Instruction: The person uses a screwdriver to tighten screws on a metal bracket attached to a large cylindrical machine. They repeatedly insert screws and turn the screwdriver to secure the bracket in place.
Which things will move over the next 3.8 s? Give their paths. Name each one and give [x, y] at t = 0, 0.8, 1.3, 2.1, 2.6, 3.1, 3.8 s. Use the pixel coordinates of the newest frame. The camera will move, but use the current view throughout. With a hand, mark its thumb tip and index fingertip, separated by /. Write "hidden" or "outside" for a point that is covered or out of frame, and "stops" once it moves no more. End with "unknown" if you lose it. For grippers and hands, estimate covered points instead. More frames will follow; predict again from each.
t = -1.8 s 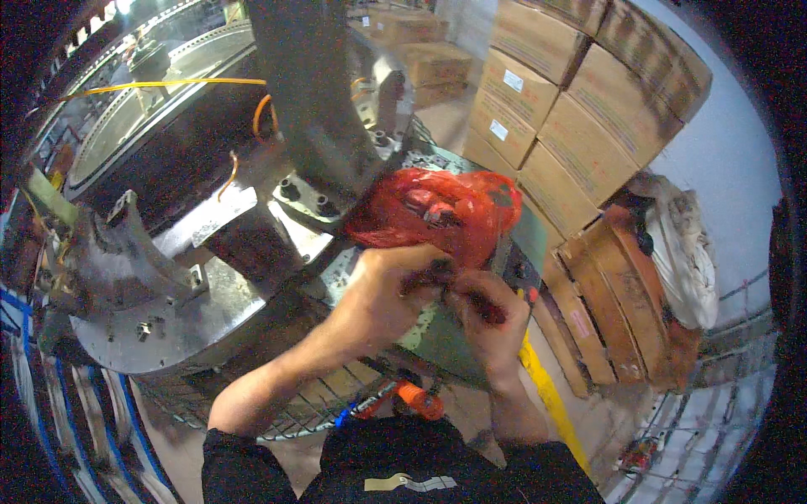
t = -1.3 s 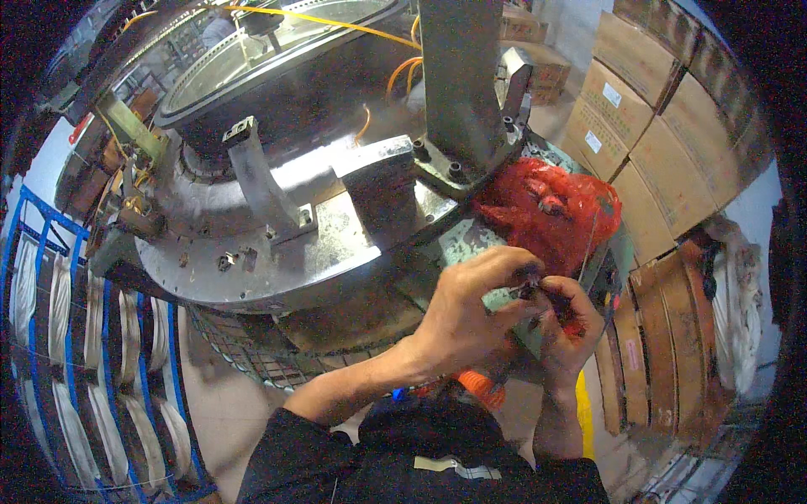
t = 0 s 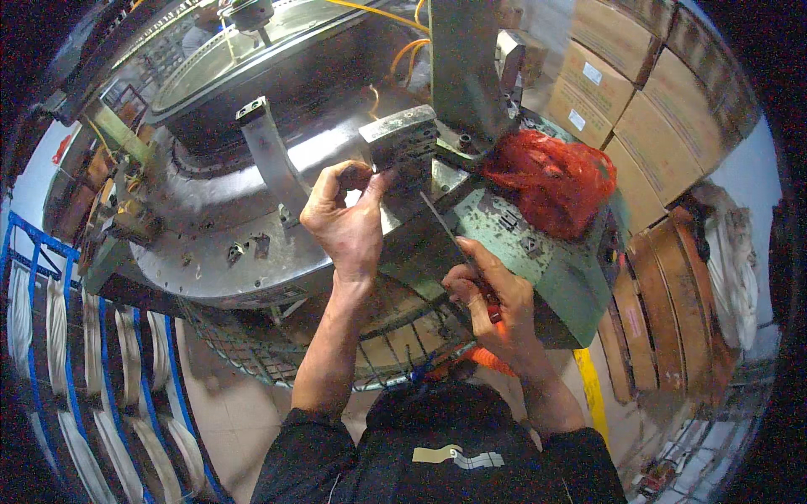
red T-handle screwdriver: [472, 263] [466, 244] [473, 207] [454, 247] [443, 244] [443, 251] [450, 258]
small metal cam piece: [380, 175] [387, 169] [419, 220] [382, 170] [382, 169] [389, 172] [389, 172]
left hand: [383, 174]/[367, 167] [388, 177]/[376, 166] [412, 241]/[415, 231] [381, 173]/[368, 161] [382, 176]/[373, 161] [405, 222]/[394, 192] [417, 216]/[417, 191]
right hand: [460, 282]/[461, 239] [444, 250]/[446, 210] [437, 229]/[435, 215] [439, 246]/[436, 215] [433, 241]/[428, 215] [418, 241]/[432, 219] [445, 289]/[486, 250]

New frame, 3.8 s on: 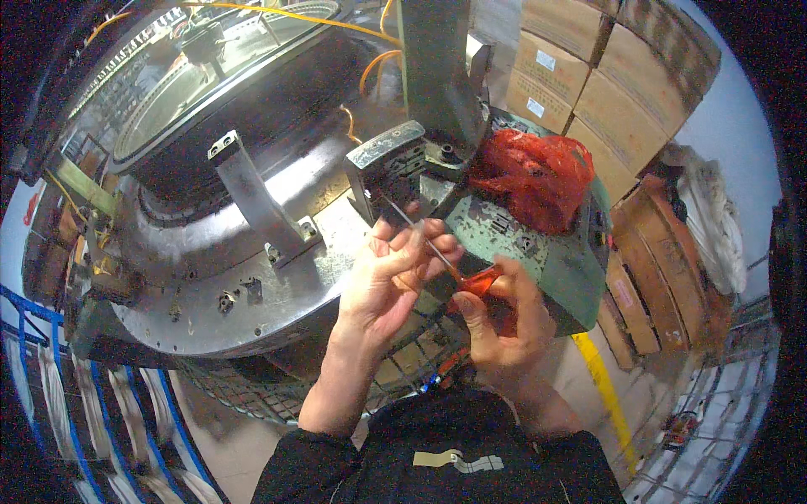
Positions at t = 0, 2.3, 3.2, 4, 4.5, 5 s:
red T-handle screwdriver: [455, 273] [445, 267] [425, 248] [415, 262] [464, 289] hidden
left hand: [415, 237]/[407, 210] [391, 188]/[335, 127] [405, 190]/[346, 117] [394, 190]/[345, 126] [373, 181]/[313, 125] [321, 229]/[276, 209]
right hand: [456, 305]/[492, 260] [445, 297]/[469, 249] [438, 280]/[440, 238] [402, 280]/[406, 244] [478, 317]/[461, 270] [529, 161]/[522, 153]

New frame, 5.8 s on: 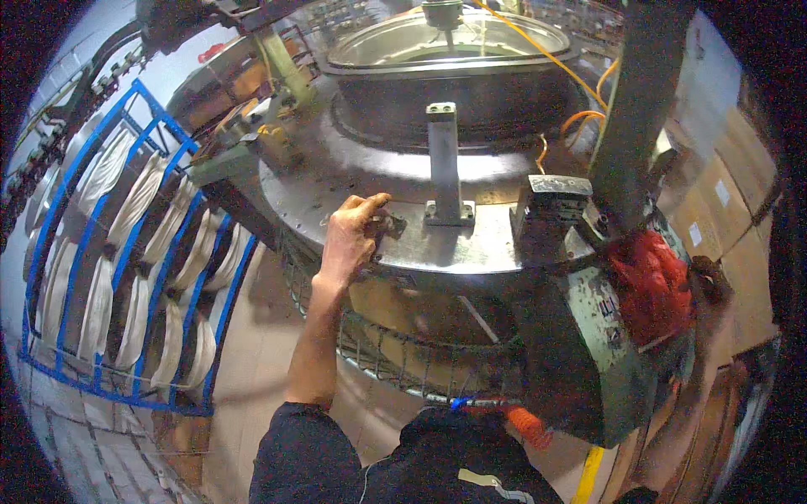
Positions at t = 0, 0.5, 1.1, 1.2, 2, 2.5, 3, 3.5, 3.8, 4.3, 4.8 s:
red T-handle screwdriver: hidden [606, 363] [585, 355] [582, 354] [541, 354] [542, 354] [545, 371] [557, 366] [569, 357] [574, 324] [577, 315]
small metal cam piece: hidden [612, 289] [589, 293] [581, 296] [561, 300] [559, 297] [556, 290] [528, 258] [505, 211] [528, 205] [520, 202]
left hand: [372, 223]/[387, 196] [365, 216]/[376, 193] [448, 263]/[440, 233] [497, 295]/[494, 261] [548, 299]/[546, 280] [548, 296]/[542, 278] [549, 303]/[560, 267] [532, 273]/[547, 229] [519, 215]/[506, 180] [533, 212]/[511, 186] [525, 205]/[499, 180]
right hand: [695, 271]/[696, 256] [609, 301]/[613, 277] [583, 304]/[589, 280] [577, 305]/[584, 281] [560, 314]/[564, 287] [555, 317]/[564, 286] [557, 323]/[573, 273] [572, 316]/[581, 289] [560, 335]/[568, 320] [570, 336]/[579, 322] [573, 324]/[581, 315]

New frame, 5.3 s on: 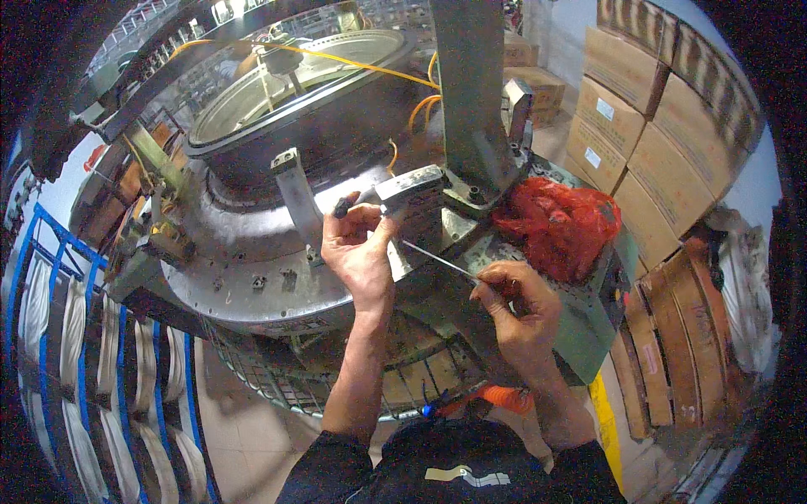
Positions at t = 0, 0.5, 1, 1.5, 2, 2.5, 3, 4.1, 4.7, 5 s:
red T-handle screwdriver: [477, 281] [461, 266] [461, 265] [450, 270] [448, 267] [445, 291] [447, 295] [443, 294] [447, 292] [440, 287]
left hand: [393, 214]/[360, 193] [395, 216]/[363, 183] [395, 217]/[367, 182] [399, 218]/[368, 180] [393, 225]/[359, 201] [414, 251]/[415, 234] [417, 256]/[418, 231] [417, 252]/[421, 225] [423, 253]/[414, 233] [406, 214]/[365, 163]
right hand: [480, 289]/[483, 277] [458, 276]/[466, 265] [460, 280]/[469, 267] [461, 298]/[445, 279] [441, 299]/[439, 265] [432, 342]/[460, 308] [426, 344]/[453, 294] [442, 336]/[438, 321] [456, 316]/[456, 290] [429, 326]/[457, 272]

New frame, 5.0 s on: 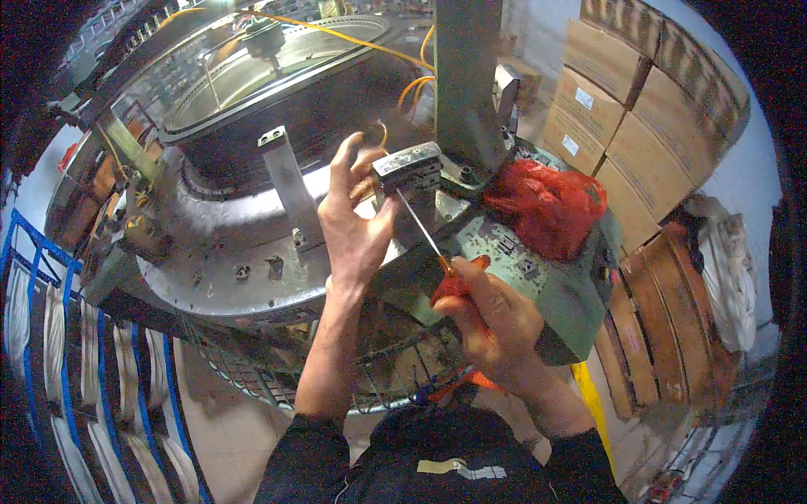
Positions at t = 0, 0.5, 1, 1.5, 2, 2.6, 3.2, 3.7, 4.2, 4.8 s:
red T-handle screwdriver: [445, 265] [448, 265] [456, 261] [451, 262] [433, 235] [446, 245] [436, 234] [476, 322] [473, 336] [369, 374]
left hand: [400, 193]/[359, 140] [403, 187]/[366, 137] [393, 189]/[368, 137] [398, 186]/[367, 133] [413, 186]/[381, 133] [410, 187]/[379, 140] [416, 188]/[380, 134] [404, 177]/[388, 134] [399, 184]/[385, 141] [148, 258]/[112, 248]
right hand: [434, 306]/[464, 247] [457, 290]/[467, 263] [469, 264]/[463, 248] [460, 293]/[467, 257] [428, 252]/[429, 231] [417, 262]/[415, 244] [434, 259]/[432, 230] [466, 337]/[465, 311] [470, 353]/[469, 333] [362, 378]/[357, 363]

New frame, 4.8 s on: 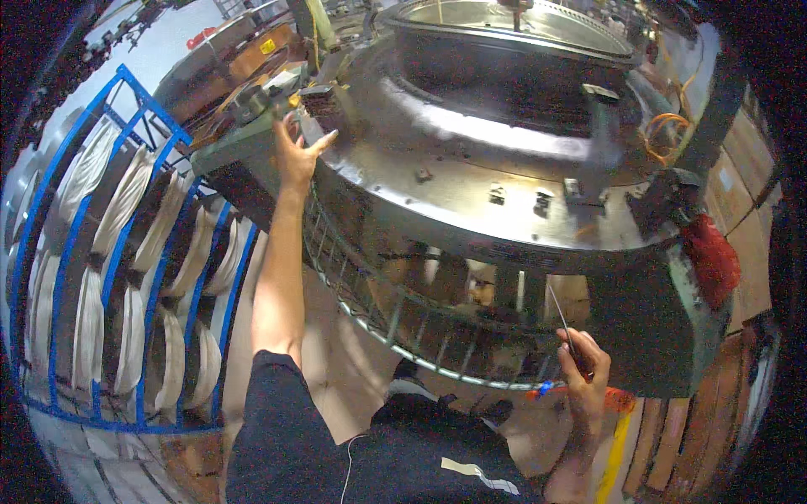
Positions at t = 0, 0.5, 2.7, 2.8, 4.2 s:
red T-handle screwdriver: [571, 345] [407, 273] [392, 250] [392, 249] [408, 271]
metal cam block with holes: [320, 106] [343, 112] [354, 103] [354, 103] [344, 120]
left hand: [328, 134]/[284, 106] [343, 118]/[312, 67] [355, 102]/[333, 68] [355, 102]/[332, 68] [353, 99]/[315, 62]
right hand: [562, 347]/[562, 331] [393, 289]/[400, 269] [379, 257]/[383, 245] [378, 257]/[383, 245] [392, 271]/[396, 261]

